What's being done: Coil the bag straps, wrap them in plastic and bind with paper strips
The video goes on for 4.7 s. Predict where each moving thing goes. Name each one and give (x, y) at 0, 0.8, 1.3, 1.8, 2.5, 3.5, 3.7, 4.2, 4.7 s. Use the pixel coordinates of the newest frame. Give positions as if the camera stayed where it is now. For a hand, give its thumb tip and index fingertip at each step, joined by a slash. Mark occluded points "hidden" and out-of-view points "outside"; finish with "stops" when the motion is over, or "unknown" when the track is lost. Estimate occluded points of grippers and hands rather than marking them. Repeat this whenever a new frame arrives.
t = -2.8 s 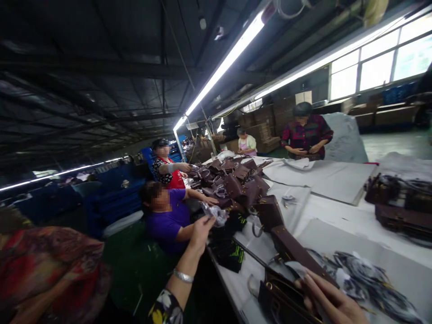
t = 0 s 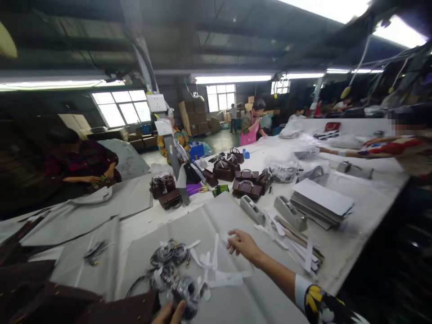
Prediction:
coiled strap in plastic wrap: hidden hidden (212, 242) (218, 274) (214, 312) outside outside (227, 320) (223, 307)

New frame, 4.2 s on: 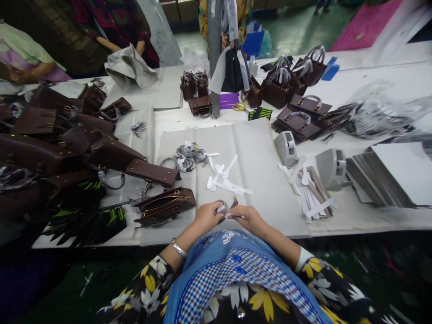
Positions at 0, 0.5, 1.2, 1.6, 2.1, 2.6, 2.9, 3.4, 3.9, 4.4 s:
left hand: (223, 214)/(223, 214) (226, 206)/(229, 205) (227, 205)/(229, 204) (228, 204)/(229, 205) (227, 203)/(227, 200) (226, 202)/(227, 200) (224, 201)/(226, 200) (227, 201)/(227, 200) (221, 196)/(222, 197) (226, 211)/(229, 211)
right hand: (230, 217)/(224, 216) (233, 209)/(228, 207) (232, 209)/(229, 207) (232, 203)/(230, 202) (229, 205)/(228, 204) (229, 203)/(228, 204) (229, 202)/(228, 204) (230, 204)/(228, 199) (234, 209)/(231, 210) (226, 210)/(222, 208)

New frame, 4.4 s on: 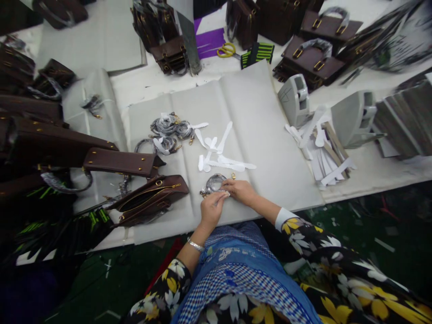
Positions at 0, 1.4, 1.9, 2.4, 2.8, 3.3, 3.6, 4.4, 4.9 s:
coiled strap in plastic wrap: (217, 185) (161, 141) stops
brown handbag with gold zipper: (311, 63) (311, 63) (305, 59) (322, 36) (274, 109) (239, 175) (241, 173) (236, 175) (242, 174)
left hand: (226, 195)/(228, 194) (182, 134)/(170, 122) unknown
right hand: (225, 191)/(219, 189) (264, 129)/(256, 125) (308, 73)/(325, 43) (358, 9)/(349, 14) (309, 89)/(297, 89) (258, 164)/(251, 153) (274, 172)/(270, 174) (250, 169)/(255, 179) (264, 181)/(256, 176)

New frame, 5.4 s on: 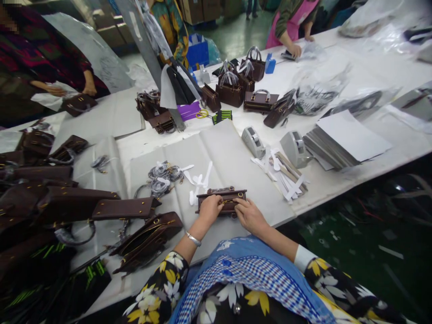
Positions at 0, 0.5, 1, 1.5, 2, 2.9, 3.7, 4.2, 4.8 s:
left hand: (222, 205)/(222, 204) (198, 201)/(201, 204) (224, 204)/(221, 204) (202, 202)/(202, 204) (217, 212)/(222, 204) (214, 216)/(221, 211) (200, 197)/(200, 200) (201, 197)/(198, 199) (213, 189)/(212, 195)
right hand: (237, 209)/(234, 213) (238, 209)/(237, 212) (238, 210)/(236, 212) (237, 209)/(236, 211) (236, 204)/(233, 207) (226, 206)/(220, 206) (227, 209)/(219, 205) unknown

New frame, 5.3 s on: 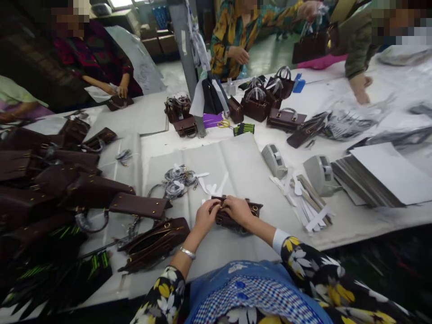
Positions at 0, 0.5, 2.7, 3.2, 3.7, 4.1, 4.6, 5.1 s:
brown handbag with gold zipper: (235, 214) (237, 216) (289, 148) stops
brown handbag with bound handles: (306, 131) (306, 131) (311, 128) (310, 121) (313, 87) (247, 171) (246, 202) (246, 199)
left hand: (222, 208)/(222, 202) (228, 220)/(228, 196) unknown
right hand: (224, 209)/(224, 208) (240, 212)/(240, 215) (313, 119)/(315, 120) (322, 94)/(324, 100) (335, 51)/(335, 48) (260, 147)/(258, 144) (258, 171)/(257, 181) (267, 187)/(261, 185)

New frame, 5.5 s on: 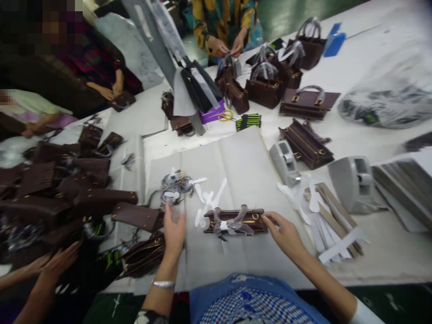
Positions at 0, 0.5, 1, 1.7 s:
brown handbag with bound handles: (236, 222) (231, 226) (229, 229) (232, 230)
left hand: (181, 211)/(167, 202) (198, 223)/(202, 222) (203, 228)/(208, 219) (225, 236)/(229, 225)
right hand: (264, 219)/(261, 219) (257, 230)/(254, 221) (263, 226)/(259, 221) (261, 236)/(260, 239)

